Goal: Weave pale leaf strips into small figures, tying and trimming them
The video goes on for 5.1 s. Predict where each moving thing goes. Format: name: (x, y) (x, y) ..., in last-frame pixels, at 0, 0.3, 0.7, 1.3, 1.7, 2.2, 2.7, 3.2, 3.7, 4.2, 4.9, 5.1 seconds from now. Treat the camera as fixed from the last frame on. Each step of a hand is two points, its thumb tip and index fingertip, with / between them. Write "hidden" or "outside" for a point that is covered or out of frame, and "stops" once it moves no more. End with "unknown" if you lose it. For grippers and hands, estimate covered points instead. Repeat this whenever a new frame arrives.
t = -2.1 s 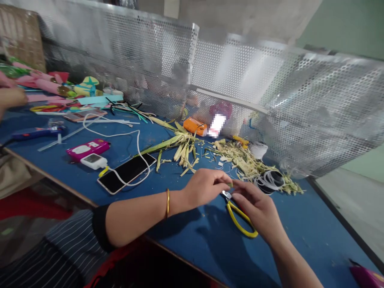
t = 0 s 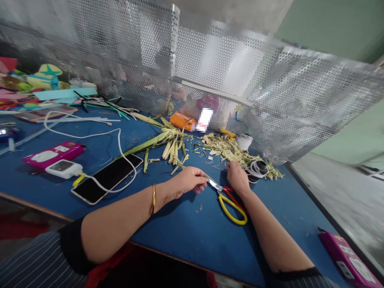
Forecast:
yellow and red handled scissors: (226, 198) (226, 198) (226, 198) (226, 198) (226, 198) (226, 198) (231, 202) (253, 207) (245, 191) (231, 206) stops
small woven leaf figure: (206, 177) (207, 178) (206, 176) (207, 177) (207, 177) (208, 180) (202, 169) (203, 169) (204, 170) (203, 167) (206, 172) (206, 172)
black spool of white thread: (258, 170) (258, 170) (258, 170) (258, 170) (243, 170) (242, 172) (242, 172) (242, 172) (242, 172) (242, 172) (262, 179) (273, 188)
short piece of white thread: hidden hidden hidden hidden hidden (214, 177) (211, 169) (212, 169) (212, 170) (211, 165) hidden hidden
left hand: (209, 180)/(209, 183) (209, 181)/(209, 183) (208, 180)/(207, 182) (210, 178)/(209, 182) (215, 181)/(211, 183) (210, 179)/(211, 184) (204, 168)/(204, 171) (205, 169)/(204, 171) (206, 170)/(205, 172) (205, 168)/(204, 170) (208, 172)/(207, 175) (209, 173)/(208, 176)
right hand: (228, 167)/(226, 167) (224, 169)/(225, 170) (230, 166)/(228, 168) (226, 167)/(224, 165) (213, 186)/(208, 182) (211, 206)/(205, 198) (243, 215)/(233, 189) (250, 207)/(246, 210) (241, 184)/(235, 188) (229, 206)/(237, 207) (263, 181)/(258, 167) (282, 193)/(265, 179)

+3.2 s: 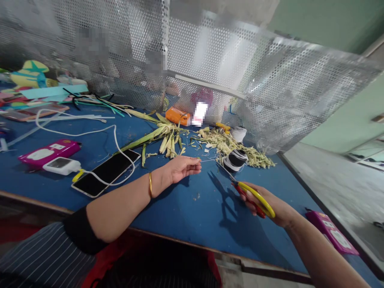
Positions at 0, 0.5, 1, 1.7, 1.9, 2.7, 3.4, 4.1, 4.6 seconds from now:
yellow and red handled scissors: (246, 192) (238, 179) (226, 193) stops
small woven leaf figure: (199, 161) (200, 162) (199, 158) (202, 164) (202, 163) (203, 165) stops
black spool of white thread: (235, 161) (235, 161) (235, 161) (254, 167) (265, 174) (273, 182) (271, 179) stops
clump of leaf scraps: hidden hidden hidden hidden hidden (251, 156) (251, 156) (244, 150) (258, 141)
left hand: (201, 161)/(200, 162) (202, 162)/(201, 164) (201, 159)/(200, 161) (204, 163)/(203, 166) (205, 164)/(204, 166) (207, 165)/(204, 168) (208, 168)/(207, 170) stops
right hand: (243, 191)/(240, 196) (235, 173)/(230, 177) (225, 194)/(232, 195) (256, 170)/(251, 157) (274, 180)/(258, 168) (263, 173)/(257, 171) (252, 152)/(251, 156) (242, 153)/(242, 149) (261, 146)/(263, 143)

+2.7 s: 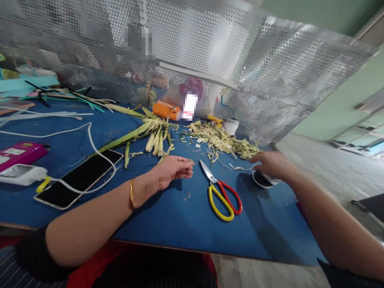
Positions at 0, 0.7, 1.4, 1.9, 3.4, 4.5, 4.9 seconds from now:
clump of leaf scraps: (245, 150) (245, 150) (236, 144) (251, 134) (248, 150) stops
right hand: (255, 166)/(250, 164) (244, 146)/(243, 149) (234, 147)/(235, 143) (253, 139)/(254, 135) (255, 140)/(251, 140) (201, 158)/(200, 167) (206, 156)/(206, 164)

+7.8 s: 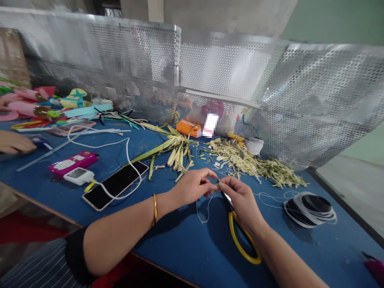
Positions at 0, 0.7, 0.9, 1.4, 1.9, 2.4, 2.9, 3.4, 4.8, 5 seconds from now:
pale leaf strips: (184, 170) (186, 170) (193, 167) (213, 178) (214, 179) (214, 179) (213, 183) (220, 186) (213, 179) (213, 175)
left hand: (217, 187)/(217, 180) (189, 172)/(185, 173) (198, 166)/(198, 168) (212, 167)/(218, 176) (209, 172)/(212, 176) (205, 159)/(218, 176) (218, 178)/(219, 180) (221, 179)/(228, 183) (217, 175)/(219, 179) (218, 178)/(219, 182)
right hand: (219, 182)/(220, 187) (224, 179)/(223, 184) (224, 177)/(224, 182) (225, 179)/(225, 183) (226, 180)/(227, 182) (227, 180)/(227, 181) (228, 181)/(228, 184) (225, 184)/(224, 186) (226, 188)/(216, 184) (220, 195)/(207, 195)

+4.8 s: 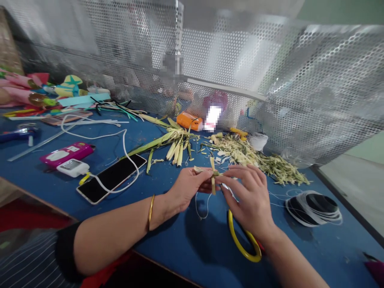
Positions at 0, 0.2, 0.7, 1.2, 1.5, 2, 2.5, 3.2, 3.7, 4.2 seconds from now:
small woven leaf figure: (216, 174) (216, 178) (221, 184) (222, 186) (222, 184) (221, 187) (216, 186) stops
pale leaf strips: (213, 175) (214, 171) (222, 180) (219, 180) (219, 179) (216, 184) (211, 185) stops
left hand: (218, 171)/(219, 176) (219, 174)/(219, 179) (221, 188)/(227, 190) (226, 187)/(224, 182) (227, 187)/(221, 181) (224, 189)/(220, 184) (221, 185)/(215, 184) (220, 190)/(216, 188) (222, 183)/(217, 188) (218, 185)/(215, 189)
right hand: (227, 185)/(216, 180) (220, 192)/(207, 192) (222, 183)/(222, 186) (224, 179)/(227, 174) (226, 179)/(229, 181) (223, 181)/(226, 180) (218, 182)/(218, 178) (220, 188)/(218, 195) (221, 184)/(218, 191) (222, 185)/(216, 188)

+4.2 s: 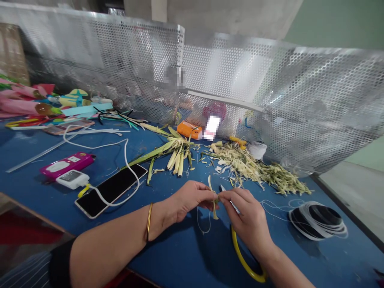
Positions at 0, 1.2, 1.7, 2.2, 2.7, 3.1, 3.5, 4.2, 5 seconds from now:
small woven leaf figure: (216, 199) (218, 200) (205, 176) (207, 181) (208, 182) (207, 180) (213, 193) stops
short piece of white thread: (204, 232) (204, 232) (204, 232) (204, 232) (199, 227) (214, 200) (216, 199) stops
pale leaf strips: (213, 198) (215, 200) (204, 174) (206, 180) (206, 180) (205, 178) (212, 191) stops
left hand: (221, 197)/(218, 201) (224, 200)/(220, 207) (209, 175)/(209, 183) (210, 180)/(210, 188) (211, 179)/(212, 188) (210, 178)/(211, 185) (218, 191)/(219, 195) (214, 187)/(214, 194) (218, 188)/(216, 196)
right hand: (225, 197)/(218, 200) (226, 201)/(221, 205) (213, 212)/(212, 212) (212, 205)/(214, 212) (206, 227)/(205, 228) (220, 195)/(222, 204) (221, 192)/(224, 201) (220, 199)/(221, 201) (221, 196)/(220, 197)

